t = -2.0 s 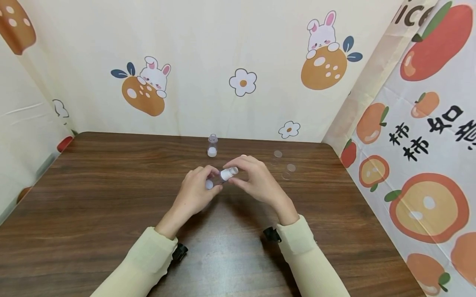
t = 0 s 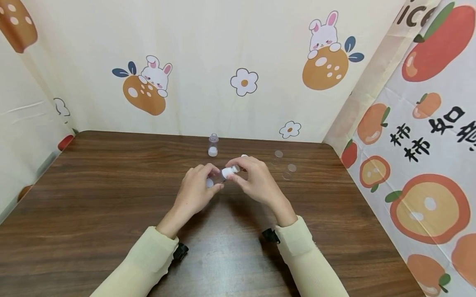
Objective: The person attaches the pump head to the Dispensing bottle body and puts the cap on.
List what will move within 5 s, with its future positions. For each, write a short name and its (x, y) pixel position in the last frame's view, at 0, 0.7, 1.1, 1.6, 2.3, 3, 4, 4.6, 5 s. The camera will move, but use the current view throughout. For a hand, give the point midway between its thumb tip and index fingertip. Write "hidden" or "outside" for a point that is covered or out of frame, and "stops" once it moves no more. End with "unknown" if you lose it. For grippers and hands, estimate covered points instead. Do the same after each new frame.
clear plastic cap: (289, 172) (289, 172) (289, 172) (289, 172) (290, 171) (292, 167) (274, 156) (258, 157) (246, 162)
right hand: (227, 174) (251, 159) (281, 160) (289, 165) (288, 171) (290, 167) (273, 155) (256, 157) (246, 160)

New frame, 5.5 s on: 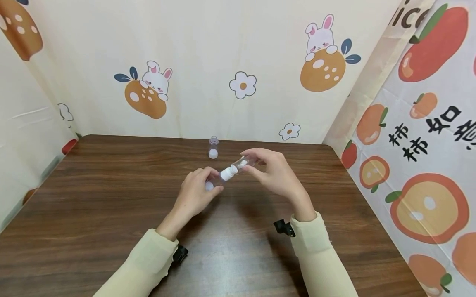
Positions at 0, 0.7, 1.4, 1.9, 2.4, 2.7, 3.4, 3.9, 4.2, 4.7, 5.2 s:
clear plastic cap: (240, 164) (238, 166) (235, 169) (234, 170) (233, 171) stops
right hand: (242, 163) (237, 167) (232, 170) (231, 171) stops

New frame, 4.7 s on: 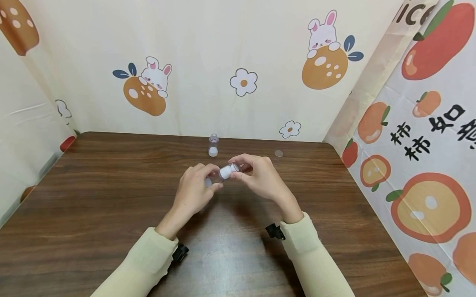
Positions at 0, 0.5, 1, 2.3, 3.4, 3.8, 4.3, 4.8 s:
clear dispensing bottle body: (214, 178) (214, 179) (212, 175) (186, 143) (175, 145) stops
white pump head: (228, 171) (228, 171) (226, 168) (187, 127) (173, 130) stops
clear plastic cap: (231, 170) (230, 169) (229, 167) (188, 124) (173, 128) stops
left hand: (220, 180) (220, 181) (219, 178) (186, 137) (174, 140) (174, 141) (167, 144) (198, 148)
right hand: (229, 171) (229, 171) (229, 168) (245, 163) stops

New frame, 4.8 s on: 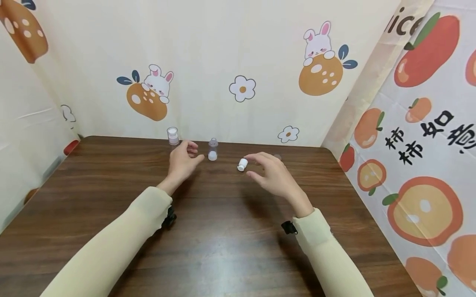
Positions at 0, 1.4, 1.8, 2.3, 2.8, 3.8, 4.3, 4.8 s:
clear dispensing bottle body: (213, 150) (213, 149) (214, 152) (210, 152) (209, 154) (209, 164) (210, 168) (212, 170)
left hand: (198, 152) (213, 149) (214, 151) (210, 152) (208, 155) (209, 166) (210, 171) (212, 174)

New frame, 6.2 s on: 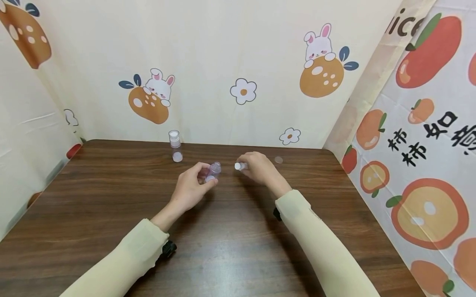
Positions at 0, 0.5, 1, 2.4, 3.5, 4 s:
white pump head: (240, 166) (238, 164) (238, 161) (231, 162) (227, 167) (229, 168)
right hand: (240, 168) (237, 166) (235, 161) (229, 161) (224, 167) (226, 167)

